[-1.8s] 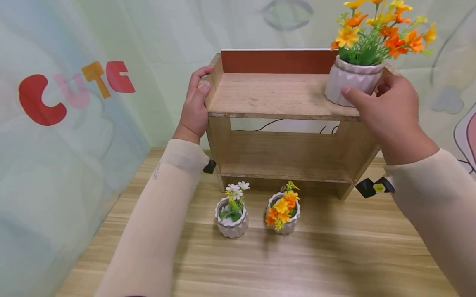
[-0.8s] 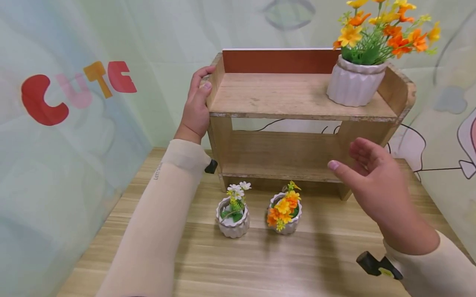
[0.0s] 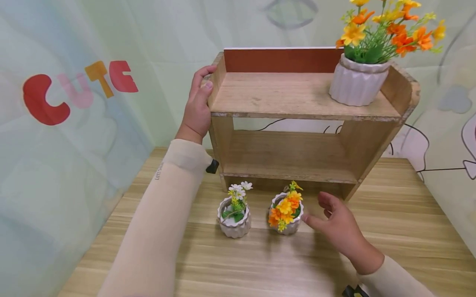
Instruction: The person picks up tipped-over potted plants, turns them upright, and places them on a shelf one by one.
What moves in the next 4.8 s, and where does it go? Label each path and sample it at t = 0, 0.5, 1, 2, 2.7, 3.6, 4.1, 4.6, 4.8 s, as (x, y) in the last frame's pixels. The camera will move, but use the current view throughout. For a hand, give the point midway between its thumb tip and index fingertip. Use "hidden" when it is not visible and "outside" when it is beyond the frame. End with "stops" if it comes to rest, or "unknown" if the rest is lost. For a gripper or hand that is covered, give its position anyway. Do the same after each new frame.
small white pot with orange and yellow flowers: (286, 214) (286, 214) (286, 214) (288, 208) (299, 187) (315, 129) (317, 98) (314, 78) (309, 73)
right hand: (300, 204) (282, 214) (278, 214) (281, 210) (288, 190) (302, 137) (303, 108) (301, 84) (297, 80)

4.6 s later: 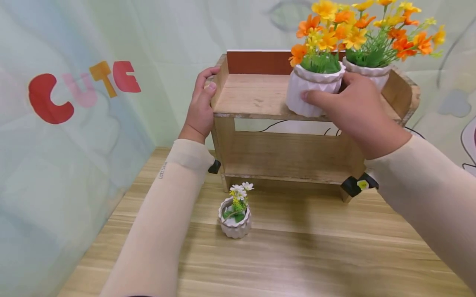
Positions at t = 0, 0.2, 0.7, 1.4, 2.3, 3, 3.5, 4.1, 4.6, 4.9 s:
small white pot with orange and yellow flowers: (316, 81) (311, 76) (301, 74) stops
right hand: (303, 86) (299, 82) (291, 83) (292, 82) (295, 91) (258, 152) (251, 188) (238, 211) (227, 218) (224, 218)

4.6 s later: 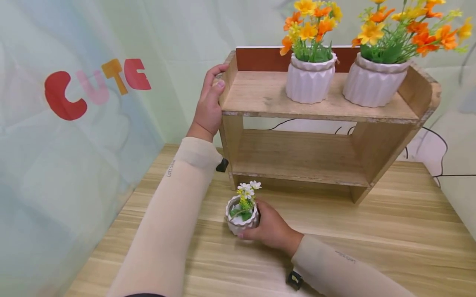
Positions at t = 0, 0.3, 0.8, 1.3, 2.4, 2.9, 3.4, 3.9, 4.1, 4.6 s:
white pot with white flowers: (242, 214) (242, 214) (246, 215) (254, 203) (255, 134) (253, 97) (256, 82) (253, 81) (251, 78) (249, 73)
right hand: (234, 216) (231, 216) (236, 218) (245, 207) (248, 140) (244, 104) (248, 86) (246, 87) (246, 85) (242, 80)

